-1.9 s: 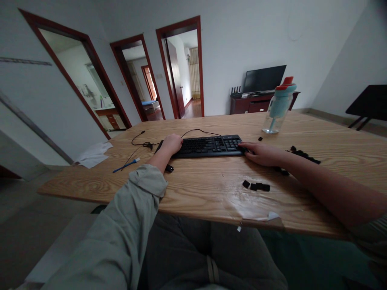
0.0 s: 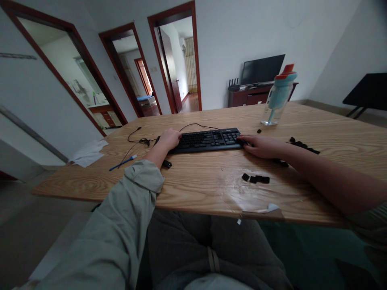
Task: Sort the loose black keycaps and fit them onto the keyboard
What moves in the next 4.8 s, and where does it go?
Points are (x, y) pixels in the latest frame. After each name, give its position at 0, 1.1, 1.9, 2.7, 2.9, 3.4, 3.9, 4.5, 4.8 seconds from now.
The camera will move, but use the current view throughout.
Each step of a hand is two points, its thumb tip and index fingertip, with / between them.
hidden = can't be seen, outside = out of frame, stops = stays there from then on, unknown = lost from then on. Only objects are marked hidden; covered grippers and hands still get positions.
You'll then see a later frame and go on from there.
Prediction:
left hand: (178, 139)/(180, 139) (178, 139)/(180, 137) (178, 139)/(180, 139) (176, 140)/(181, 138) (176, 140)/(181, 138) (177, 140)/(181, 138) (170, 135)/(175, 132) (165, 140)/(168, 139) (166, 140)/(170, 141)
right hand: (243, 148)/(233, 139) (242, 150)/(234, 139) (242, 150)/(235, 139) (242, 150)/(234, 139) (242, 150)/(233, 139) (243, 150)/(234, 139) (237, 143)/(230, 136) (234, 150)/(232, 152) (209, 139)/(206, 142)

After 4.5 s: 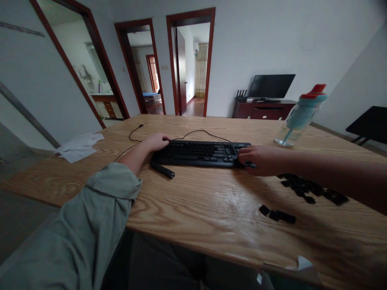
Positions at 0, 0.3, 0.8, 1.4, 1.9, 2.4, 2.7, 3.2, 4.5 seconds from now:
left hand: (168, 143)/(171, 143) (170, 144)/(173, 146) (169, 147)/(172, 147) (170, 147)/(172, 147) (170, 147)/(172, 147) (171, 147)/(172, 147) (171, 147)/(172, 147) (170, 147)/(171, 148) (258, 208)/(262, 209)
right hand: (247, 170)/(245, 170) (220, 152)/(216, 154) (194, 150)/(192, 153) (198, 156)/(189, 150) (194, 153)/(191, 152) (191, 151)/(190, 153) (193, 151)/(190, 153) (195, 154)/(191, 155) (259, 157)/(254, 152)

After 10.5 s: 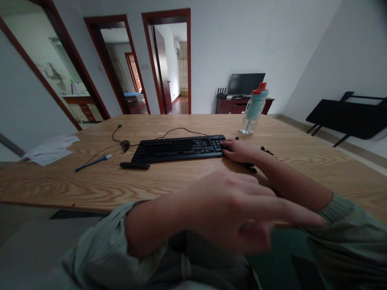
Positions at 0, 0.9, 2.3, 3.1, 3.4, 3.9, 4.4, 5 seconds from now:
black keycap: hidden (217, 172) (174, 142) (174, 143) (173, 142) (173, 142) hidden hidden

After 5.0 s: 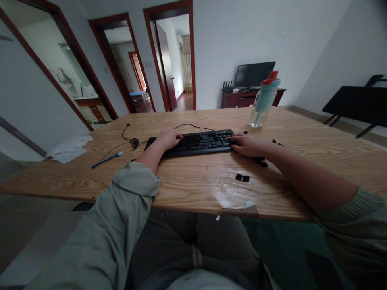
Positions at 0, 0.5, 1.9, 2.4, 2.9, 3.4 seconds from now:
black keycap: (239, 177) (239, 177) (227, 166) (184, 136) stops
left hand: (180, 140)/(182, 138) (175, 137)/(180, 136) (228, 169)/(228, 169) (186, 137)/(186, 136) stops

